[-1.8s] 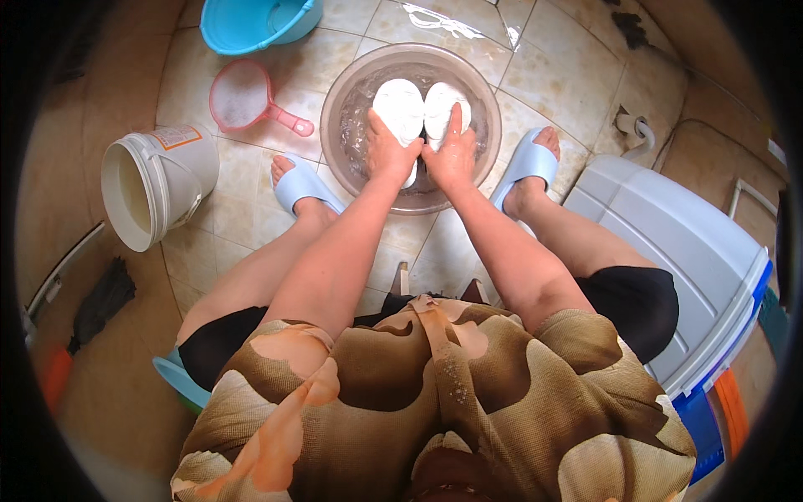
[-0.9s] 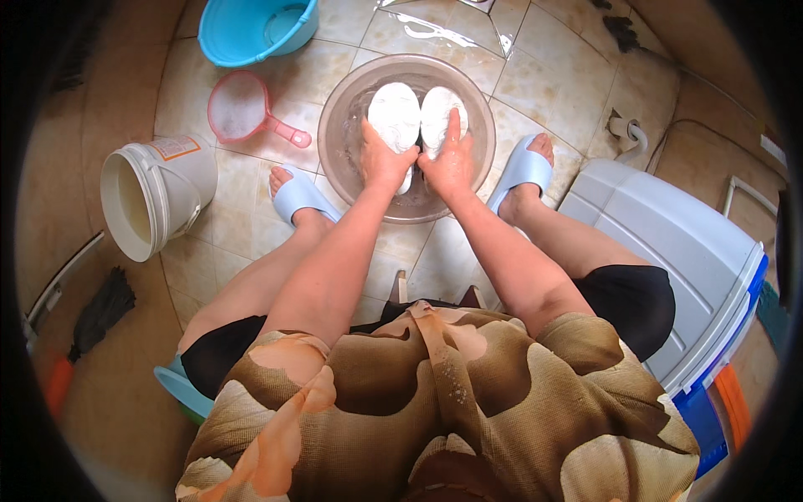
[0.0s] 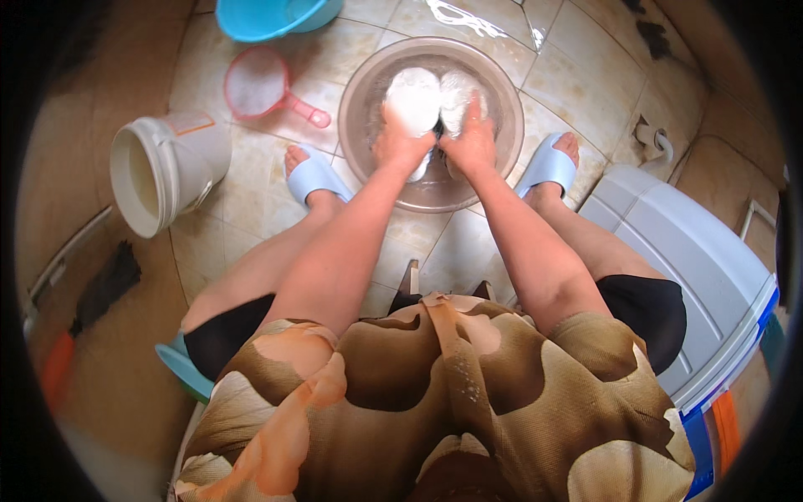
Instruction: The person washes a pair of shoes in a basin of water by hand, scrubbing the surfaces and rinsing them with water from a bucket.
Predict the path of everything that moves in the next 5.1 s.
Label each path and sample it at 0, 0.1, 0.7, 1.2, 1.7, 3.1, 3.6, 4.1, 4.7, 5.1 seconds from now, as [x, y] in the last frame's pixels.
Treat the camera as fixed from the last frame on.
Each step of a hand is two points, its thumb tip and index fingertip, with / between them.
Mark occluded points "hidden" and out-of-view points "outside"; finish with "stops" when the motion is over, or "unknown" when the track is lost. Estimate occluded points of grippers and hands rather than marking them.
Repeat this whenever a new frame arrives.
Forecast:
white-soled sneaker: [412, 117] [407, 119] [400, 121] [403, 117] [403, 125] stops
white-soled sneaker: [462, 118] [458, 118] [450, 125] [453, 118] [448, 127] stops
left hand: [429, 137]/[378, 108] [432, 137]/[383, 105] [415, 150]/[378, 126] [424, 136]/[378, 104] [420, 146]/[384, 124] [421, 149]/[381, 122] [427, 142]/[379, 115] [419, 159]/[391, 133] [427, 139]/[378, 113] [425, 148]/[387, 123]
right hand: [439, 142]/[473, 96] [443, 141]/[482, 94] [430, 154]/[451, 127] [433, 145]/[475, 99] [431, 152]/[461, 112] [431, 144]/[466, 107] [438, 145]/[475, 101] [432, 158]/[449, 140] [435, 145]/[473, 102] [434, 149]/[464, 120]

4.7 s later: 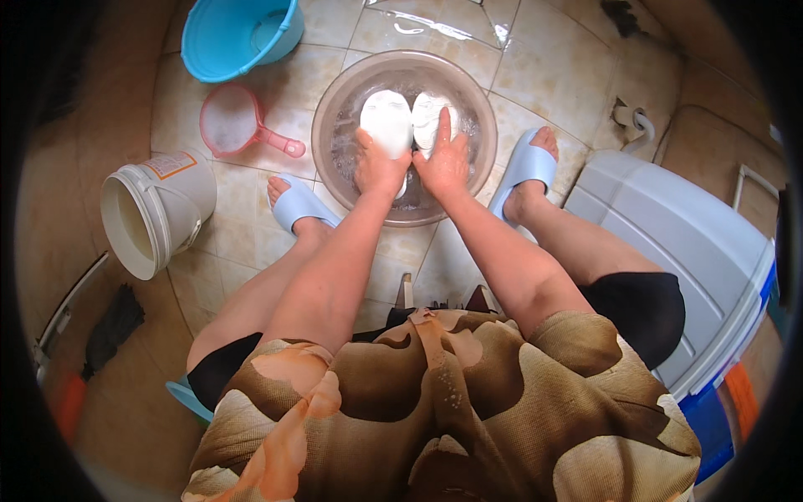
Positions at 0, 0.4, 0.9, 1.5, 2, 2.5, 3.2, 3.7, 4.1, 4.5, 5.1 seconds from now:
white-soled sneaker: [435, 137] [434, 137] [451, 129] [436, 132] [444, 132] [437, 136] [434, 136] [431, 129] [444, 130] [434, 135] [437, 140]
left hand: [409, 153]/[359, 131] [409, 161]/[369, 139] [418, 151]/[364, 128] [409, 160]/[373, 136] [409, 155]/[355, 135] [415, 164]/[380, 149] [409, 157]/[356, 137] [410, 159]/[361, 140] [414, 155]/[359, 131] [411, 161]/[367, 142] [403, 154]/[376, 130]
right hand: [418, 157]/[451, 110] [418, 160]/[445, 129] [426, 153]/[462, 108] [420, 164]/[436, 125] [423, 154]/[459, 108] [415, 156]/[446, 117] [420, 159]/[445, 111] [416, 159]/[446, 113] [422, 155]/[458, 107] [420, 163]/[444, 123] [429, 150]/[463, 106]

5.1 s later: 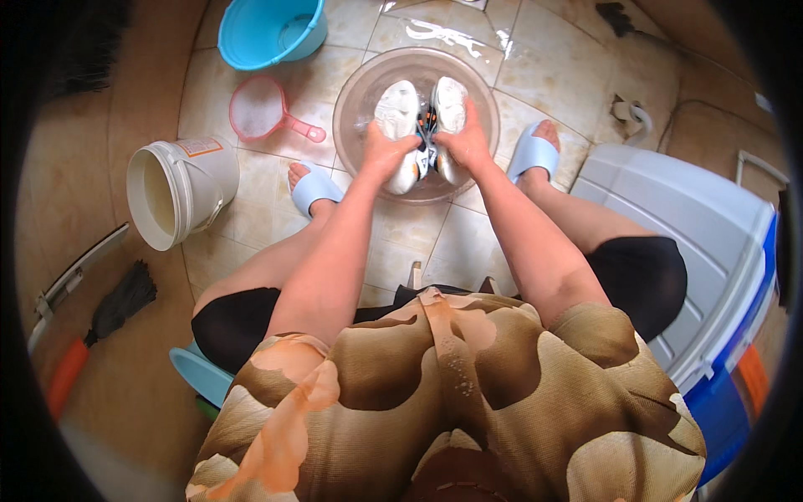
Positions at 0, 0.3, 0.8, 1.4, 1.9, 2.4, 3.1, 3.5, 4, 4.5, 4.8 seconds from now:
white-soled sneaker: [397, 134] [396, 127] [395, 134] [407, 121] [348, 176] [338, 171] [349, 156] [326, 144] [343, 74] [670, 34] outside
white-soled sneaker: [448, 129] [460, 124] [467, 126] [461, 112] [432, 125] [366, 170] [379, 159] [359, 144] [377, 84] [388, 85] [393, 86]
round beige plastic basin: [417, 125] [417, 125] [417, 125] [417, 125] [417, 125] [417, 125] [433, 132] [426, 125] [432, 94] [605, 82] [556, 66]
left hand: [417, 138]/[393, 118] [392, 127]/[409, 117] [370, 110]/[411, 105] [360, 92]/[420, 82] [286, 184]/[368, 93] [340, 163]/[353, 156] [346, 143]/[350, 139] [325, 131]/[340, 128] [349, 58]/[360, 60] [697, 42]/[676, 41] outside
right hand: [440, 137]/[472, 100] [459, 133]/[482, 101] [471, 128]/[471, 74] [453, 118]/[445, 60] [388, 162]/[382, 87] [503, 92]/[514, 90] [490, 98]/[492, 113] [491, 100]/[491, 115] [512, 91]/[505, 106] [629, 159]/[614, 158] [607, 128]/[595, 132]

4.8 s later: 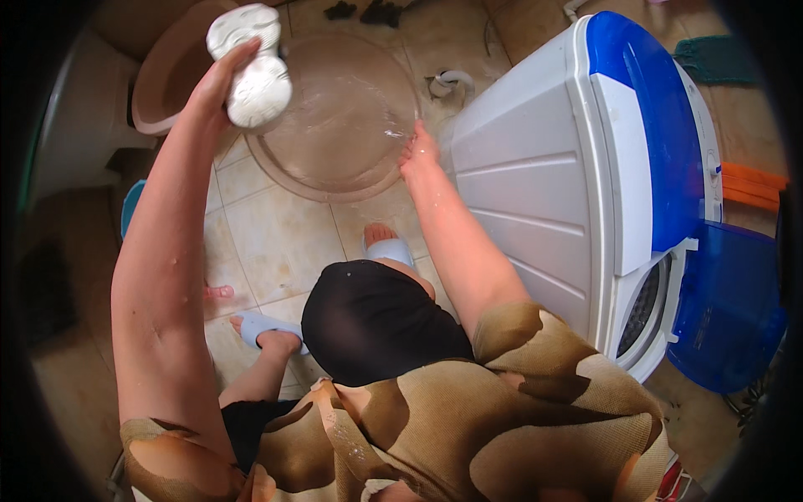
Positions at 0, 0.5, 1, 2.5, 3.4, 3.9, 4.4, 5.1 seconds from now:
white-soled sneaker: [250, 65] [227, 244] [237, 262] [278, 243] [275, 241] [266, 233] [275, 238] [275, 238]
white-soled sneaker: [236, 234] [244, 229] hidden [299, 219] [299, 217] [291, 208] [300, 215] [300, 215]
round beige plastic basin: [334, 117] [292, 199] [282, 229] [271, 223] stops
left hand: [263, 39]/[277, 48] [221, 231]/[231, 222] [236, 254]/[234, 250] [296, 244]/[254, 248] [296, 244]/[253, 240] [284, 235]/[239, 231] [295, 241]/[253, 235] [296, 241]/[254, 231]
right hand: [423, 119]/[414, 132] [343, 146]/[350, 157] [334, 199]/[341, 186] [302, 241]/[309, 193] [302, 241]/[292, 199] [293, 231]/[282, 188] [300, 237]/[292, 196] [298, 236]/[292, 195]

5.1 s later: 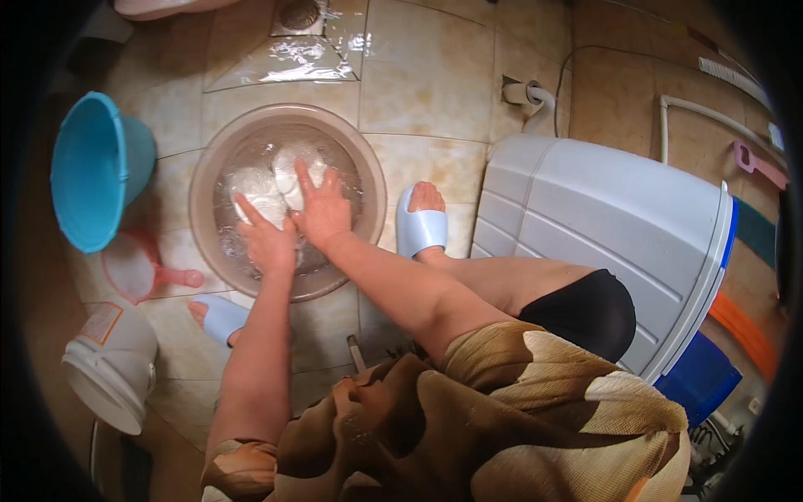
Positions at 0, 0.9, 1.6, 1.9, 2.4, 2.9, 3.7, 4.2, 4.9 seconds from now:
white-soled sneaker: [262, 211] [262, 192] [284, 229] [279, 226] [279, 228] [276, 224] [282, 221] [277, 227] [273, 223]
white-soled sneaker: [306, 187] [307, 170] [325, 204] [320, 200] [325, 198] [318, 205] [322, 202] [321, 203] [320, 193]
left hand: [290, 218]/[235, 196] [290, 205]/[243, 181] [307, 233]/[252, 212] [307, 237]/[257, 215] [303, 236]/[248, 209] [300, 237]/[251, 210] [304, 235]/[255, 208] [302, 235]/[251, 204] [301, 230]/[244, 204]
right hand: [297, 214]/[302, 158] [296, 200]/[305, 148] [317, 225]/[325, 170] [316, 229]/[318, 175] [313, 224]/[323, 167] [313, 227]/[315, 173] [313, 228]/[321, 172] [311, 225]/[326, 168] [303, 223]/[325, 159]

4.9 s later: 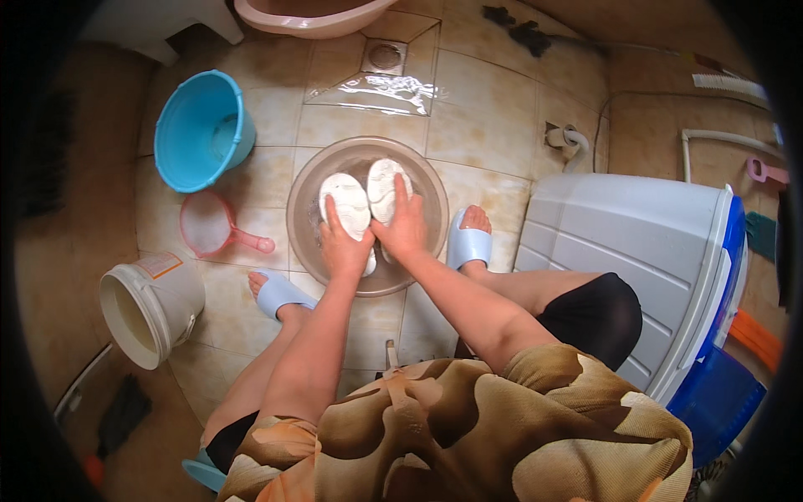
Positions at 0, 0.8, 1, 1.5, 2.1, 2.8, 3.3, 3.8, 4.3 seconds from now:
white-soled sneaker: [348, 220] [356, 216] [358, 226] [359, 218] [364, 215] [365, 221] [355, 210] [365, 211] [358, 216]
left hand: [370, 231]/[328, 197] [379, 228]/[335, 196] [379, 236]/[339, 202] [378, 228]/[342, 195] [382, 231]/[348, 202] [381, 229]/[342, 200] [378, 225]/[332, 194] [386, 227]/[349, 200] [379, 228]/[332, 199]
right hand: [373, 225]/[399, 177] [381, 219]/[405, 174] [385, 227]/[404, 182] [384, 216]/[403, 175] [390, 218]/[401, 173] [385, 223]/[402, 179] [380, 212]/[401, 168] [387, 216]/[404, 173] [385, 218]/[403, 172]

